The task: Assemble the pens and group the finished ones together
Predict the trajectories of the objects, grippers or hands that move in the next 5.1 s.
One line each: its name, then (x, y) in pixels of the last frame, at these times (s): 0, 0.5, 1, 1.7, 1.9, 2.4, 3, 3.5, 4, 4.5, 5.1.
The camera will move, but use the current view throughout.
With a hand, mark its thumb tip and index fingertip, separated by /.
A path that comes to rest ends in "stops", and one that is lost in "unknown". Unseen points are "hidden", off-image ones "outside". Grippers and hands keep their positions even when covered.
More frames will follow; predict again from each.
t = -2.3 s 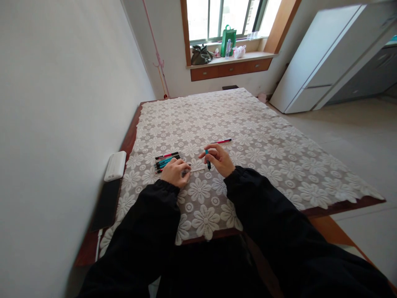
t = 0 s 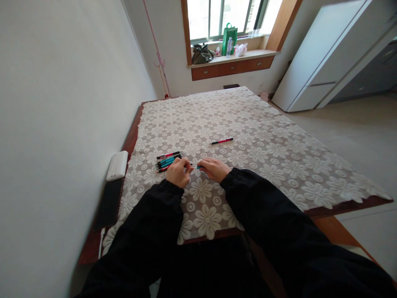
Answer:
teal and black pen: (200, 167) (201, 167) (202, 167) (200, 167) (200, 167) (201, 167) (199, 167) (204, 164) stops
left hand: (190, 168)/(188, 169) (190, 169)/(187, 170) (189, 168)/(186, 169) (190, 169)/(187, 170) (189, 169)/(186, 169) (189, 169)/(186, 170) (193, 168)/(189, 168) (196, 168)/(190, 156) (187, 166)/(187, 164) stops
right hand: (200, 169)/(197, 169) (200, 169)/(198, 169) (201, 168)/(199, 168) (200, 169)/(198, 170) (201, 168)/(199, 169) (201, 169)/(199, 169) (199, 170)/(197, 170) (199, 165)/(197, 165) (204, 162)/(203, 163) stops

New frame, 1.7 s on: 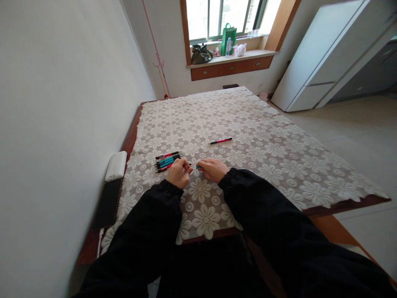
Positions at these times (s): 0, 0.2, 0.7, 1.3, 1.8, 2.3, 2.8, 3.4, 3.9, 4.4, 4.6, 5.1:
teal and black pen: (199, 167) (199, 167) (200, 167) (198, 167) (203, 164) (206, 161) (206, 161) (205, 163) (205, 163) (203, 165) (202, 165) (199, 167)
left hand: (189, 169)/(186, 170) (188, 169)/(185, 169) (188, 169)/(185, 170) (192, 168)/(188, 168) (195, 168)/(189, 156) (186, 166)/(186, 164) (187, 166)/(188, 164) (186, 167)/(188, 164) (187, 168)/(188, 165) (190, 168)/(192, 165) stops
right hand: (199, 169)/(197, 170) (199, 168)/(198, 169) (200, 169)/(198, 169) (198, 171)/(196, 170) (198, 165)/(196, 165) (203, 162)/(202, 163) (203, 162)/(202, 163) (202, 163)/(201, 164) (202, 164)/(201, 164) (200, 168)/(199, 163) (202, 168)/(199, 166) (200, 167)/(198, 166)

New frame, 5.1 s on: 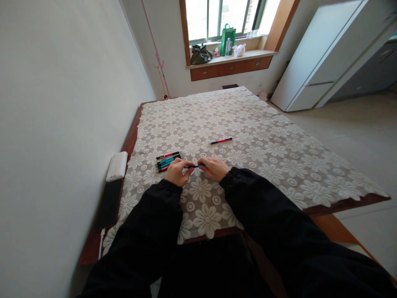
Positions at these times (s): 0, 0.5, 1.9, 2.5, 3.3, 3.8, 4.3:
teal and black pen: (200, 166) (201, 165) (201, 164) (201, 163) (197, 161) (198, 160) (199, 158)
left hand: (193, 168)/(194, 165) (194, 167)/(192, 161) (190, 163)/(189, 169) (192, 165)/(192, 167) (183, 158)/(179, 171) (184, 159)/(181, 171) (187, 161)/(187, 166)
right hand: (200, 167)/(198, 166) (200, 166)/(199, 164) (199, 166)/(199, 164) (199, 165)/(199, 164) (202, 162)/(201, 160) (202, 161)/(202, 159) (204, 156)/(202, 154)

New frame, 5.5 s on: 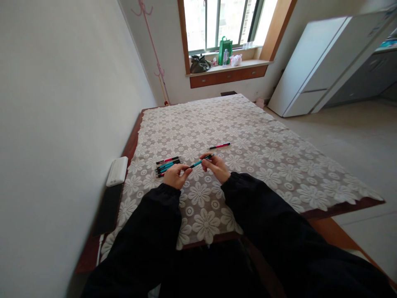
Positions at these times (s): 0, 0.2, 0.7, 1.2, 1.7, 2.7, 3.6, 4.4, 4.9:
teal and black pen: (198, 163) (197, 161) (211, 152) (221, 148) stops
black pen grip tip: (191, 167) (190, 165) (203, 154) (213, 150) stops
left hand: (191, 169)/(190, 169) (188, 167)/(187, 165) (185, 165)/(185, 162) (180, 168)/(182, 165) (179, 169)/(181, 166) (179, 169)/(178, 162) (179, 169)/(181, 167) stops
right hand: (202, 161)/(201, 160) (205, 157)/(205, 156) (218, 151)/(216, 151) (227, 146)/(225, 146) (226, 147)/(224, 146) (226, 146)/(222, 143) (226, 147)/(223, 144) stops

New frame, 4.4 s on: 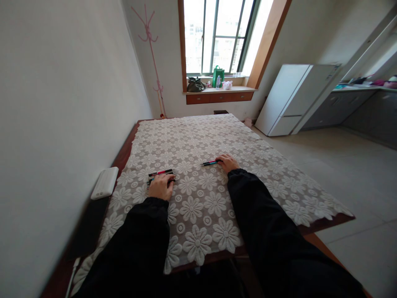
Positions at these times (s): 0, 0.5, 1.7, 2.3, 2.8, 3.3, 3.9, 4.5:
pink and black pen: hidden hidden (165, 176) (180, 173) (190, 180) (191, 185) stops
left hand: (172, 182)/(174, 177) (173, 181)/(175, 178) (173, 176)/(175, 172) (176, 175)/(171, 174) (183, 183)/(182, 179) (186, 188)/(185, 185) (184, 186)/(181, 195) (184, 185)/(183, 193)
right hand: (218, 162)/(214, 161) (218, 162)/(214, 161) (218, 162)/(215, 157) (191, 183)/(187, 172) (197, 178)/(197, 182) (195, 186)/(199, 189) (193, 188)/(198, 191) (194, 186)/(194, 187)

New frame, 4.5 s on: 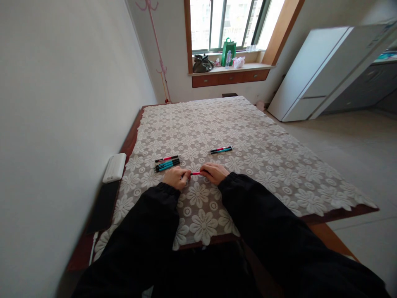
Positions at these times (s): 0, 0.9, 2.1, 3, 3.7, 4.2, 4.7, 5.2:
pink and black pen: (196, 174) (197, 173) (198, 173) (205, 167) (205, 168) (205, 167) (206, 165) (208, 164)
left hand: (190, 172)/(189, 179) (191, 171)/(191, 176) (192, 173)/(191, 178) (184, 168)/(188, 167) (183, 168)/(189, 166) (188, 170)/(195, 167) (186, 168)/(190, 168) (186, 176)/(188, 174)
right hand: (200, 173)/(200, 174) (201, 174)/(200, 172) (199, 173)/(197, 172) (206, 168)/(203, 168) (208, 167)/(202, 169) (202, 168)/(202, 170) (205, 167)/(205, 168) (210, 164)/(208, 165)

